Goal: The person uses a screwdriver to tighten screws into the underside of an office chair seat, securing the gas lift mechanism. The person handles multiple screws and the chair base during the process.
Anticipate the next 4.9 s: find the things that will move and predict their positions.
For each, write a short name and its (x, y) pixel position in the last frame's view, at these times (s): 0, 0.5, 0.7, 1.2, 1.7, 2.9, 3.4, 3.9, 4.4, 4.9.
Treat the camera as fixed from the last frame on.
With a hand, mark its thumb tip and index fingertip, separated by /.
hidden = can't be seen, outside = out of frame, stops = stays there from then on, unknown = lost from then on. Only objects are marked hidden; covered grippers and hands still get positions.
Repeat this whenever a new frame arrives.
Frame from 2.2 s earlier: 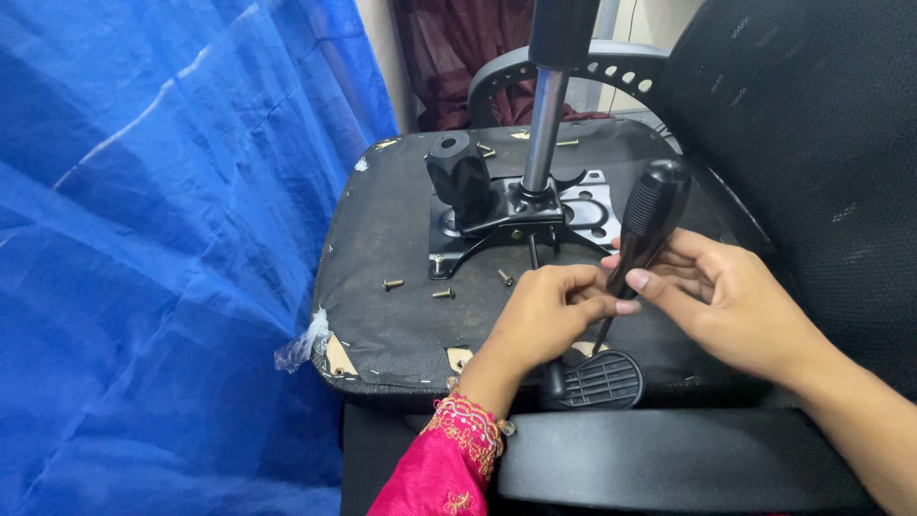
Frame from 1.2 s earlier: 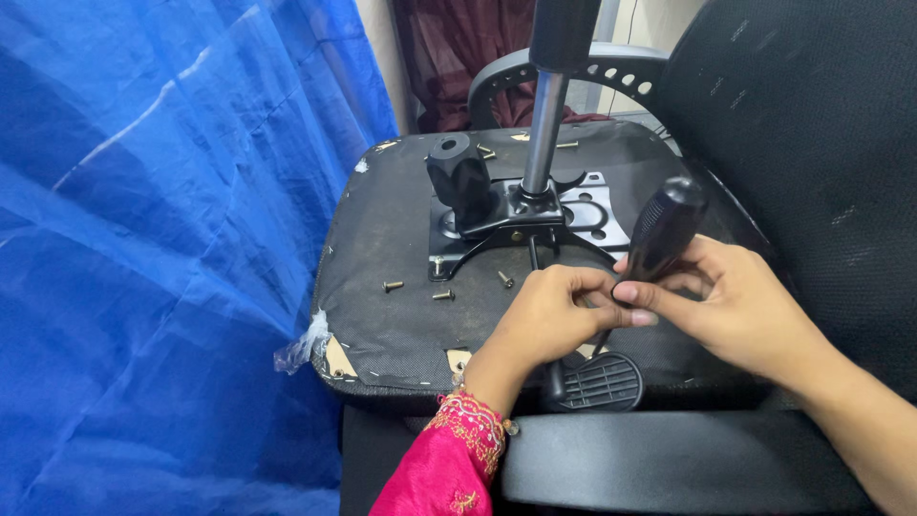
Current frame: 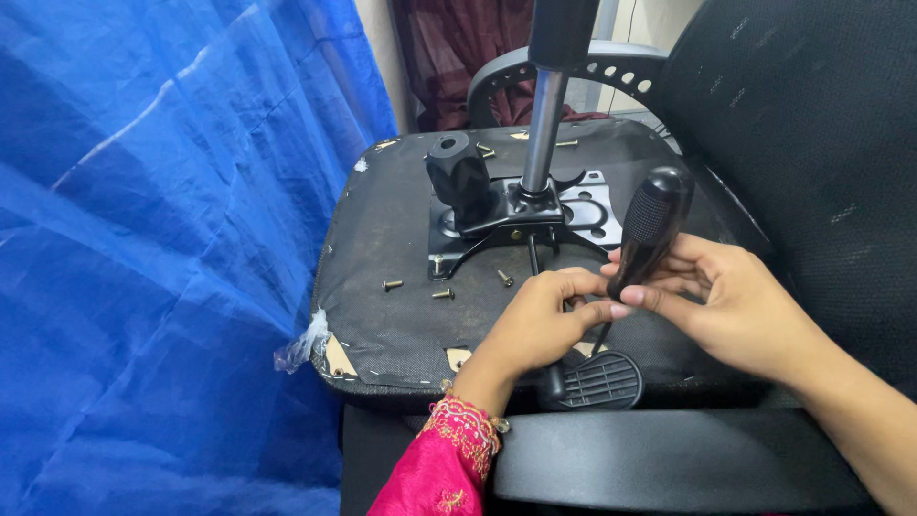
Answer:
black-handled screwdriver: (642, 247) (647, 253) (645, 252) (651, 257) (642, 250) (652, 247) (647, 247) (664, 244) (652, 243) (637, 237)
left hand: (625, 312)/(623, 297) (626, 317)/(618, 302) (626, 318)/(623, 290) (627, 318)/(622, 296) (622, 315)/(614, 315) (620, 310)/(617, 302) (623, 316)/(613, 315) (629, 311)/(623, 301) (635, 312)/(615, 306) (638, 312)/(610, 309)
right hand: (630, 296)/(614, 258) (612, 301)/(612, 272) (619, 299)/(613, 264) (614, 304)/(619, 280) (620, 305)/(615, 265) (628, 288)/(625, 264) (634, 290)/(629, 241) (636, 282)/(635, 232) (630, 279)/(637, 255) (627, 274)/(615, 243)

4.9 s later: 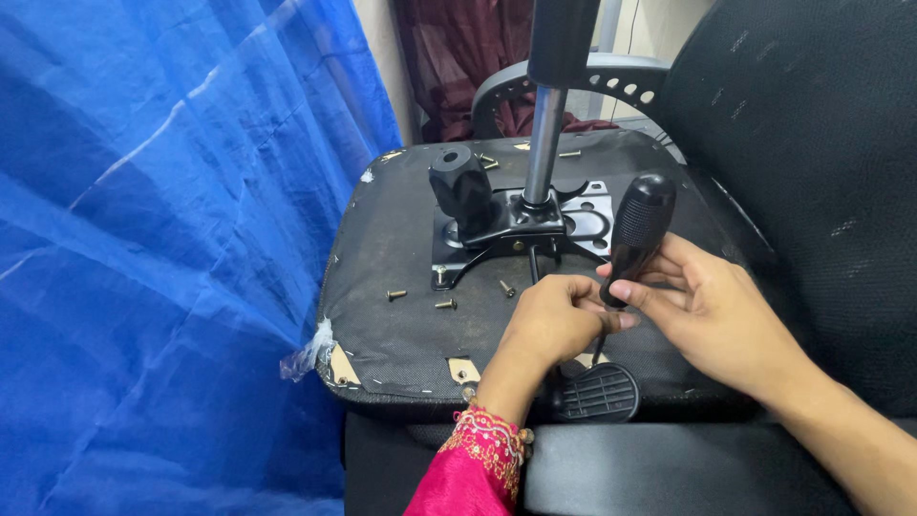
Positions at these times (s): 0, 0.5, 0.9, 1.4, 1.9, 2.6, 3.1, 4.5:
black-handled screwdriver: (630, 252) (639, 251) (651, 254) (638, 252) (647, 266) (631, 256) (653, 257) (649, 260)
left hand: (633, 325)/(605, 322) (638, 329)/(607, 306) (631, 316)/(617, 302) (633, 321)/(611, 307) (629, 327)/(616, 306) (622, 328)/(607, 322) stops
right hand: (619, 289)/(608, 258) (628, 293)/(614, 267) (612, 293)/(634, 279) (624, 298)/(612, 259) (621, 307)/(627, 270) (628, 301)/(611, 260) (626, 296)/(629, 257) (621, 300)/(624, 260)

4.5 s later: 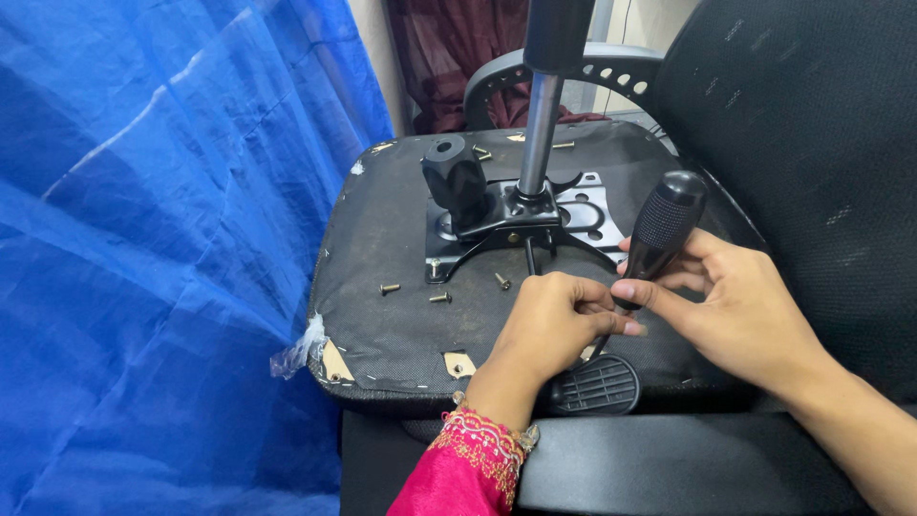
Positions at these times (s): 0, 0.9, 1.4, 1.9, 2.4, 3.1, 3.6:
right hand: (625, 291)/(626, 249) (627, 293)/(629, 248) (623, 292)/(626, 246) (622, 303)/(619, 276) (624, 298)/(618, 280) (639, 279)/(634, 236) (629, 273)/(613, 216)

